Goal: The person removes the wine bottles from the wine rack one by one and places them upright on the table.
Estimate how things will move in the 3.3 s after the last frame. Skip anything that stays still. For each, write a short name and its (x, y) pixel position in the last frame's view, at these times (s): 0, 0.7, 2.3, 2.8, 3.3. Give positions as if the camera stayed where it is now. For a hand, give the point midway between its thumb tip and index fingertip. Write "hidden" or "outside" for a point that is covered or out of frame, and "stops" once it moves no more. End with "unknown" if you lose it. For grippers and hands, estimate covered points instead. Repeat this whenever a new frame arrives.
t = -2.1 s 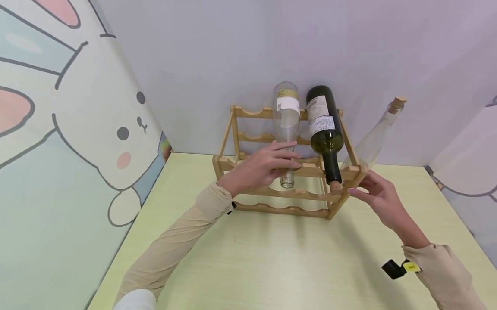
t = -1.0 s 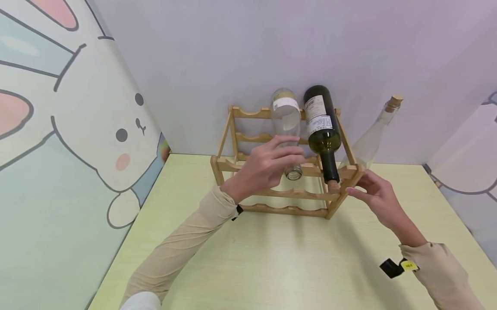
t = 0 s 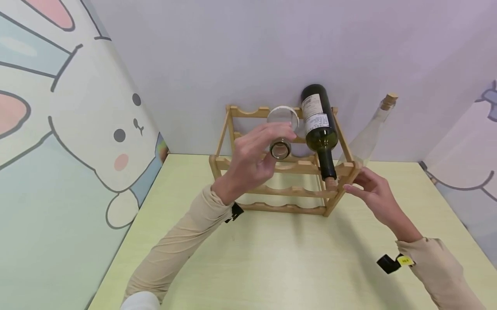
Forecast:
left hand: (279, 141) (287, 124) unknown

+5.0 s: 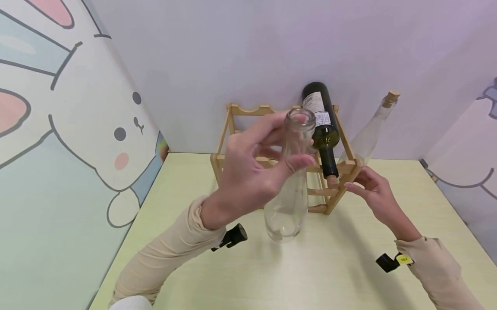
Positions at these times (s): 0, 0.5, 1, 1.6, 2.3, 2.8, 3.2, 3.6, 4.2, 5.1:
clear uncorked glass bottle with white label: (290, 189) (293, 199) (291, 210) (287, 214) (285, 220) stops
left hand: (311, 140) (317, 156) (314, 171) (307, 179) (304, 187) (305, 192) (304, 194) (303, 196) (296, 199) (267, 186)
right hand: (349, 179) (350, 179) (349, 179) (349, 179) (349, 179) (349, 179) (349, 178) (349, 179) (350, 180) (354, 190)

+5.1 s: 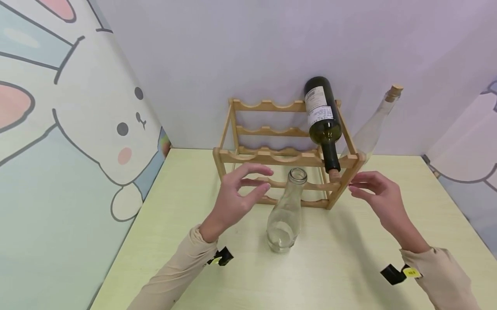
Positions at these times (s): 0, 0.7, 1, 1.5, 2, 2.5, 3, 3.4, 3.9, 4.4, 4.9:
left hand: (270, 180) (247, 171) (235, 167) (220, 164) (217, 154) stops
right hand: (356, 185) (358, 193) (355, 197) (346, 203) (337, 206) (329, 204) (316, 199) (304, 198) (289, 200) (286, 204) (298, 203)

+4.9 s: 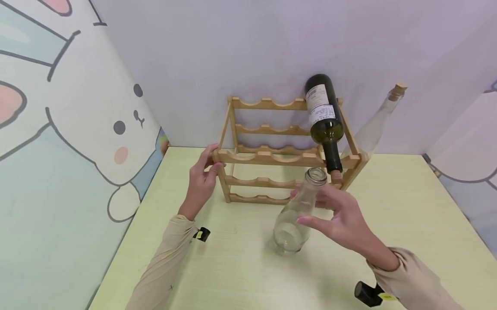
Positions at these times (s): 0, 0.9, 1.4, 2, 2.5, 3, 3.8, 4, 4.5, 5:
clear uncorked glass bottle with white label: (297, 216) (321, 221) (335, 219) (351, 217) (362, 212) (370, 204) (382, 190) (386, 187) (390, 177) (395, 168)
right hand: (299, 206) (327, 213) (346, 216) (365, 214) (377, 201) (387, 191) (402, 175) (406, 172) (409, 161) (414, 150)

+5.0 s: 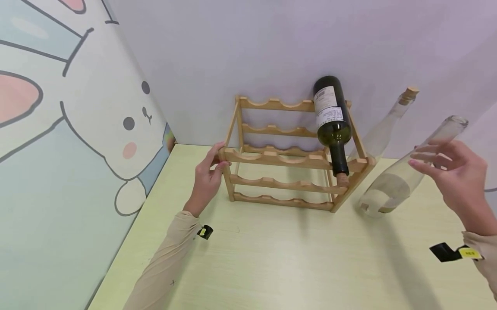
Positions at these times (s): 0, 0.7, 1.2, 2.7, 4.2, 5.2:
clear uncorked glass bottle with white label: (403, 173) (406, 165) (406, 160) (405, 149) (411, 146) (411, 146)
left hand: (225, 153) (225, 153) (225, 153) (225, 153) (225, 151) (245, 144)
right hand: (423, 155) (424, 145) (425, 141) (425, 129) (432, 141) (390, 167)

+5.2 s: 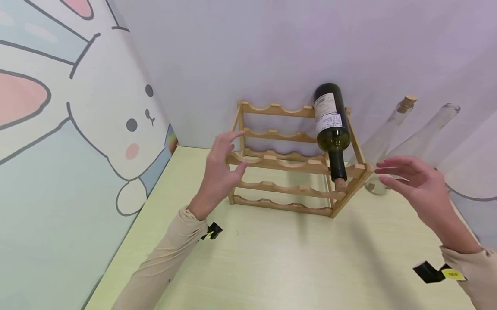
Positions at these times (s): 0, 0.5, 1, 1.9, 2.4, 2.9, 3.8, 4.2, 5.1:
left hand: (246, 147) (269, 150) (287, 154) (318, 155) (337, 160) (340, 171) (343, 171) (345, 166) (356, 155)
right hand: (388, 173) (365, 180) (355, 182) stops

